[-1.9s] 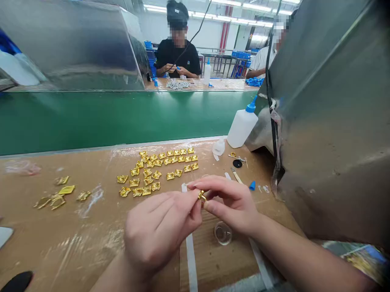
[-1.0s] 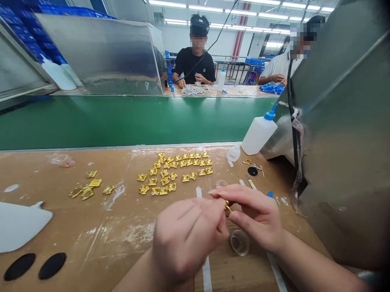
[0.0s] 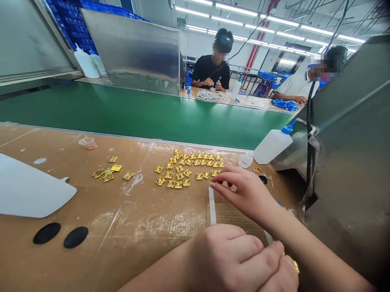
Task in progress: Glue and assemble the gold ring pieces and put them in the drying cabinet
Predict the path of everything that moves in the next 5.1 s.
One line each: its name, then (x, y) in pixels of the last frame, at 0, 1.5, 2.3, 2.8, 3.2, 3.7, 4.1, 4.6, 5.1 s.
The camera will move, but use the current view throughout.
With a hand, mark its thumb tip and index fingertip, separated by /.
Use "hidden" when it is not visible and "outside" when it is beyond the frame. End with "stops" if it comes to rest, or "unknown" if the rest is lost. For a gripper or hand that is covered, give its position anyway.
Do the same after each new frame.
square gold plate with ring: (296, 267) (271, 242) (275, 255) (278, 255) (276, 257) (281, 270) (280, 271) (277, 249) (260, 222)
gold ring with crossbar: (233, 188) (248, 180) (262, 183) (257, 163) (232, 180) (218, 193) (216, 194) hidden hidden
left hand: (287, 260)/(279, 270) (254, 235)/(270, 238) (252, 243)/(273, 248) (266, 251)/(270, 246) (304, 291)/(296, 258) (270, 259)/(274, 263) (269, 263)/(270, 263) (260, 242)/(283, 243) (247, 217)/(266, 217)
right hand: (212, 183)/(212, 185) (253, 196)/(245, 186) (271, 197)/(265, 195) (266, 165)/(253, 170) (241, 190)/(233, 187) (226, 204)/(224, 204) (225, 207)/(221, 212) (194, 193)/(194, 191) (221, 171)/(219, 176)

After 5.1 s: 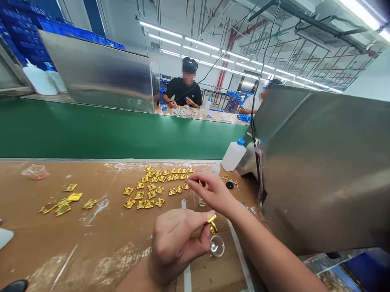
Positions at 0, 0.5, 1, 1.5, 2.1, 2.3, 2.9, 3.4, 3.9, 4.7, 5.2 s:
square gold plate with ring: (212, 222) (206, 210) (203, 200) (202, 200) (201, 201) (201, 201) (201, 201) (188, 189) (174, 186) (202, 203) (201, 199)
left hand: (204, 221)/(215, 216) (199, 211)/(207, 209) (197, 205)/(204, 197) (198, 206)/(204, 196) (198, 205)/(203, 198) (198, 206)/(203, 199) (196, 207)/(205, 198) (186, 190)/(185, 190) (180, 186)/(179, 192) (197, 208)/(202, 200) (197, 203)/(201, 195)
right hand: (187, 184)/(186, 189) (208, 225)/(204, 203) (204, 207)/(204, 209) (203, 205)/(204, 210) (203, 204)/(202, 210) (203, 204)/(202, 211) (202, 205)/(201, 212) (213, 193)/(209, 203) (214, 193)/(209, 202) (204, 205)/(207, 208) (200, 204)/(204, 208)

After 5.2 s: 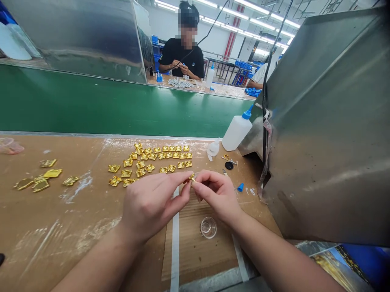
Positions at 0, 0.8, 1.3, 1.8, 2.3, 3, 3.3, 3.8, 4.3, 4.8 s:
square gold plate with ring: (191, 179) (197, 183) (198, 183) (194, 181) (195, 184) stops
left hand: (186, 185)/(191, 176) (192, 187)/(199, 174) (187, 187)/(200, 177) (190, 186)/(195, 172) (189, 188)/(197, 174) (190, 191)/(199, 180) stops
right hand: (190, 186)/(195, 190) (202, 180)/(204, 191) (205, 179)/(199, 187) (201, 185)/(197, 182) (198, 186)/(197, 184) (198, 191)/(198, 187) (198, 187)/(198, 187) (199, 188)/(197, 187) (196, 190)/(196, 186) (197, 191)/(197, 186)

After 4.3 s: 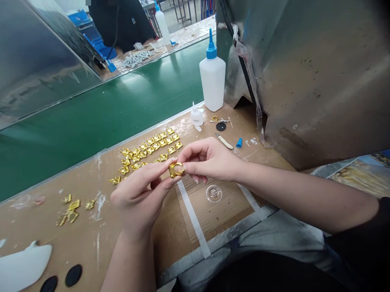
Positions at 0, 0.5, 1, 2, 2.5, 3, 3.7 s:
square gold plate with ring: (175, 170) (176, 169) (175, 169) (176, 169) (175, 169) (171, 167) (144, 171)
left hand: (177, 174)/(170, 163) (177, 174)/(170, 163) (178, 174)/(169, 163) (177, 174)/(169, 162) (176, 173)/(168, 161) (173, 171)/(164, 159) (154, 168)/(134, 163)

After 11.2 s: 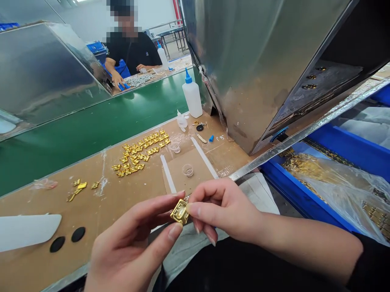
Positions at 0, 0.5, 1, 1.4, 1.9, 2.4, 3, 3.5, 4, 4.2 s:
square gold plate with ring: (180, 213) (179, 212) (181, 209) (181, 207) (183, 214) (188, 212) (196, 221) (197, 222) (191, 219) (186, 219)
left hand: (179, 220)/(172, 201) (179, 215)/(169, 194) (182, 213)/(173, 194) (179, 211)/(172, 194) (181, 213)/(182, 201) (187, 208)/(193, 199) (195, 222)/(198, 208) (197, 226)/(200, 214) (193, 225)/(188, 207) (190, 229)/(182, 210)
right hand: (179, 222)/(189, 218) (184, 219)/(190, 219) (187, 213)/(190, 217) (185, 211)/(190, 215) (194, 232)/(192, 212) (196, 227)/(194, 211) (204, 236)/(200, 216) (205, 239)/(200, 218) (205, 236)/(195, 221) (209, 260)/(190, 229)

